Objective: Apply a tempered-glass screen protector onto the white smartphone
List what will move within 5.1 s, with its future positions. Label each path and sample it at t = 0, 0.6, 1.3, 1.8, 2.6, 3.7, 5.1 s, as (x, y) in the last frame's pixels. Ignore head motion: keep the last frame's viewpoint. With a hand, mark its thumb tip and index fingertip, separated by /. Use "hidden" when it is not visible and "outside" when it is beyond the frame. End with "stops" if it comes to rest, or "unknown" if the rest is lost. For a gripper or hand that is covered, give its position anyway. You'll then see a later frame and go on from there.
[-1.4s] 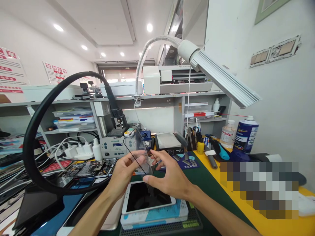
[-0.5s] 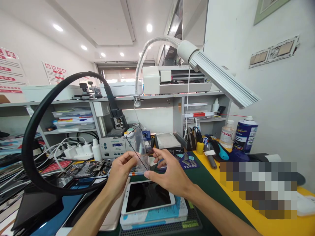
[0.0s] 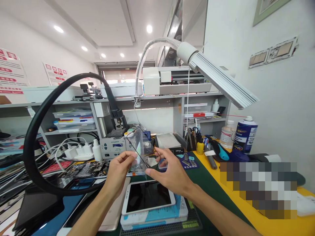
black-rimmed tempered-glass screen protector: (142, 150) (145, 149) (147, 146) (151, 143) (156, 140) (163, 133) (163, 132)
clear plastic backing film: (138, 153) (138, 154) (136, 153) (132, 153) (132, 150) (113, 171) (114, 169)
left hand: (137, 154)/(135, 157) (134, 153)/(132, 155) (130, 152)/(128, 155) (126, 151)/(125, 153) (123, 150)/(121, 152) (105, 165)/(102, 168) (119, 179)/(120, 178)
right hand: (148, 171)/(153, 147) (150, 166)/(155, 146) (151, 164)/(158, 145) (155, 161)/(160, 143) (158, 156)/(165, 141) (163, 149)/(171, 136) (164, 149)/(172, 135)

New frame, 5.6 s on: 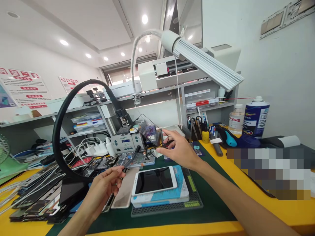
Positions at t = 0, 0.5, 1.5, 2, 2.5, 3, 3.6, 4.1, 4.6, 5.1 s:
black-rimmed tempered-glass screen protector: (150, 132) (149, 141) (154, 175) (155, 178) (154, 179) stops
left hand: (123, 169)/(123, 166) (123, 176)/(123, 172) (136, 190)/(136, 167) (136, 193)/(136, 168) (135, 191)/(136, 171) (135, 193)/(138, 176) (133, 194)/(138, 178) (131, 194)/(137, 178) (132, 194)/(136, 177) (132, 194)/(139, 179)
right hand: (158, 149)/(162, 129) (161, 158)/(155, 143) (171, 179)/(161, 159) (170, 186)/(160, 165) (169, 189)/(162, 168) (167, 188)/(163, 170) stops

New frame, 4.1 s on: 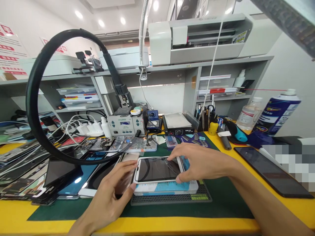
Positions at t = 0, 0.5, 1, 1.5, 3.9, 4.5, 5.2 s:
right hand: (179, 184)/(169, 161) (179, 184)/(169, 160) (179, 184)/(169, 161) (180, 184)/(170, 161) (183, 182)/(174, 162) stops

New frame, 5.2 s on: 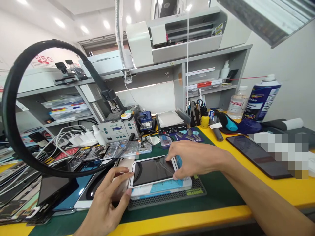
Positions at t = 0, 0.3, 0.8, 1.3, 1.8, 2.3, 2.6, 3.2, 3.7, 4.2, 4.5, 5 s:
black-rimmed tempered-glass screen protector: (153, 170) (153, 171) (153, 171) (154, 171) (154, 171) (156, 170) (156, 170) (158, 170) (159, 170) (161, 169) (162, 169) (154, 172)
left hand: (128, 189)/(134, 174) (127, 190)/(134, 174) (128, 190)/(138, 173) (124, 189)/(143, 171) (131, 176)/(151, 172) (137, 169)/(159, 169) (140, 170)/(162, 169) (145, 167)/(167, 167) (150, 167)/(172, 169) (157, 167)/(182, 169) (157, 167)/(183, 167) (136, 184)/(140, 155)
right hand: (177, 179)/(169, 161) (176, 180)/(169, 162) (177, 181)/(168, 162) (177, 182)/(167, 162) (177, 182)/(167, 162) (177, 182)/(164, 158) (178, 181)/(164, 157) (178, 182)/(164, 157) (184, 182)/(179, 164) (183, 183)/(180, 163) (184, 184)/(180, 163) (186, 184)/(171, 154)

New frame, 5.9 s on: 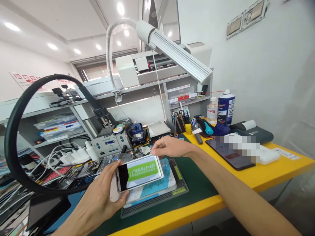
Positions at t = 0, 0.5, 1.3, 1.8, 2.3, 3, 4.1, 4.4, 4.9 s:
black-rimmed tempered-glass screen protector: (139, 173) (134, 155) (130, 151) (131, 150) (132, 149) (137, 144) (134, 148) (134, 149) (140, 153)
white smartphone: (139, 174) (134, 156) (130, 151) (131, 151) (132, 150) (137, 145) (134, 148) (134, 149) (140, 153)
left hand: (124, 186)/(121, 160) (123, 171)/(111, 148) (134, 158)/(118, 154) (126, 158)/(121, 154) (118, 160)/(121, 156) (135, 150)/(136, 145) (133, 154)/(133, 146) (132, 153)/(133, 148) (136, 155)/(139, 155)
right hand: (150, 155)/(153, 159) (148, 146)/(152, 153) (145, 144)/(151, 151) (146, 144)/(151, 150) (148, 141)/(151, 149) (142, 145)/(147, 138) (151, 132)/(147, 142) (152, 132)/(150, 144) (152, 136)/(152, 139)

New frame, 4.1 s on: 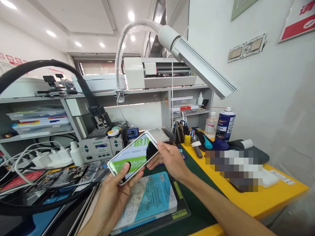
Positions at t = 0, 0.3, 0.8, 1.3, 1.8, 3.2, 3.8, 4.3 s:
black-rimmed tempered-glass screen protector: (134, 157) (135, 159) (142, 165) (138, 169) (144, 178) (150, 191) (154, 199) (156, 202)
white smartphone: (134, 158) (135, 160) (142, 166) (139, 170) (144, 178) (150, 192) (154, 199) (156, 202)
left hand: (131, 164)/(131, 155) (131, 164)/(132, 157) (137, 168)/(138, 166) (135, 164)/(132, 163) (140, 170)/(137, 168) (146, 182)/(142, 176) (152, 190)/(145, 183) (155, 191)/(149, 184)
right hand: (157, 142)/(149, 152) (159, 143)/(154, 156) (158, 146)/(156, 149) (150, 154)/(153, 157) (149, 166)/(164, 163) (153, 181)/(154, 185) (147, 178)/(164, 175) (143, 177)/(161, 176)

